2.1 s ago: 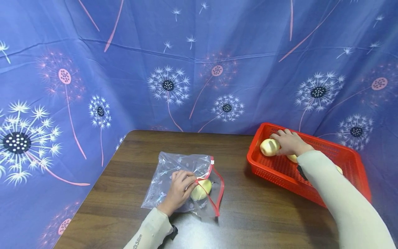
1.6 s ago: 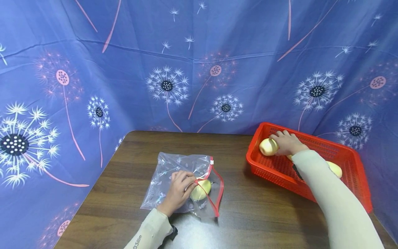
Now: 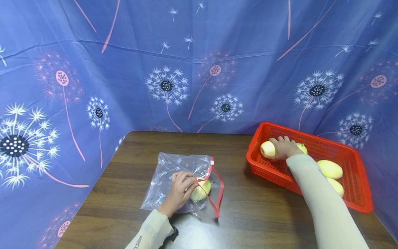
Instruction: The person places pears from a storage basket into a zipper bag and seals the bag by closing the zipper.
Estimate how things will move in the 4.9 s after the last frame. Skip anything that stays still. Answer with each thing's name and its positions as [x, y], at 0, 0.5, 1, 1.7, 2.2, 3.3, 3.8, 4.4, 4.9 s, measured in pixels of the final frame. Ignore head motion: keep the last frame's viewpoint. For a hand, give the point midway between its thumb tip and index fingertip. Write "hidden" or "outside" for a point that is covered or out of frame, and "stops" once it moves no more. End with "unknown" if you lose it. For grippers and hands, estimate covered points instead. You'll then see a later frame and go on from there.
yellow pear: [269, 149] [269, 150] [269, 150] [269, 151] [269, 148] [275, 143] [275, 141] [268, 144] [256, 150]
right hand: [274, 151] [276, 152] [275, 152] [275, 152] [276, 150] [282, 145] [282, 143] [275, 146] [263, 153]

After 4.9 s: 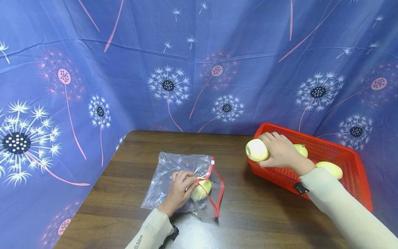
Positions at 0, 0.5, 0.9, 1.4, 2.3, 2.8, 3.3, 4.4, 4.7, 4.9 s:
yellow pear: [257, 150] [248, 160] [244, 168] [238, 174] [225, 186] [220, 187] [216, 188] [208, 182] stops
right hand: [264, 153] [254, 162] [249, 170] [244, 175] [229, 189] [223, 191] [219, 191] [210, 185] stops

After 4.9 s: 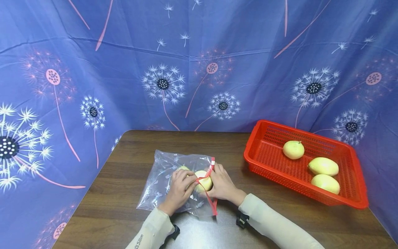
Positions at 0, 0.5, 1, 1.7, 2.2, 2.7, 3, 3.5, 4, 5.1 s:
yellow pear: [203, 181] [203, 183] [203, 185] [200, 194] stops
right hand: [206, 185] [206, 186] [209, 186] [214, 188] [218, 188] [224, 184] [228, 179] [240, 165] [256, 152] [278, 150]

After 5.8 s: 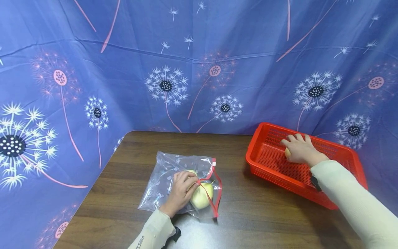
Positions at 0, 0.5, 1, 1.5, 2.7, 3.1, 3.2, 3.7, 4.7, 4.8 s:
yellow pear: [290, 152] [291, 153] [291, 154] [294, 154] [299, 156] [299, 154] [299, 152] [297, 147] [285, 139] [283, 138]
right hand: [290, 152] [293, 152] [295, 152] [299, 152] [307, 156] [308, 154] [307, 153] [305, 149] [293, 140] [291, 140]

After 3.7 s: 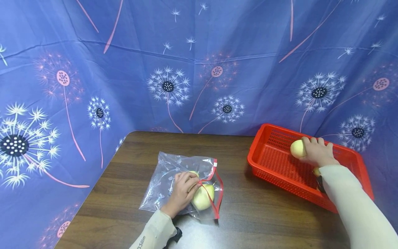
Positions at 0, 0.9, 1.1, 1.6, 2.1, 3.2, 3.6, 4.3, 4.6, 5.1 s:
yellow pear: [299, 149] [287, 141] [285, 140] [278, 139] [272, 140] [262, 150] [256, 157] [246, 170] [241, 176] [233, 184]
right hand: [308, 150] [295, 142] [294, 141] [286, 140] [281, 142] [269, 152] [263, 159] [253, 172] [248, 179] [239, 187]

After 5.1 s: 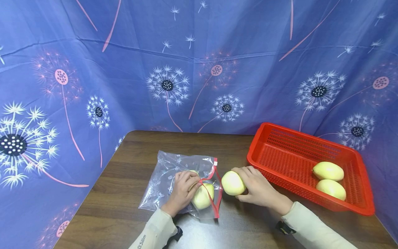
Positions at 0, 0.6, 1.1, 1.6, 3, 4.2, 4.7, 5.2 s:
yellow pear: [233, 183] [224, 189] [217, 188] [214, 186] [206, 180] [200, 174] stops
right hand: [239, 186] [228, 192] [221, 190] [218, 189] [211, 184] [213, 190] [216, 191] [226, 190]

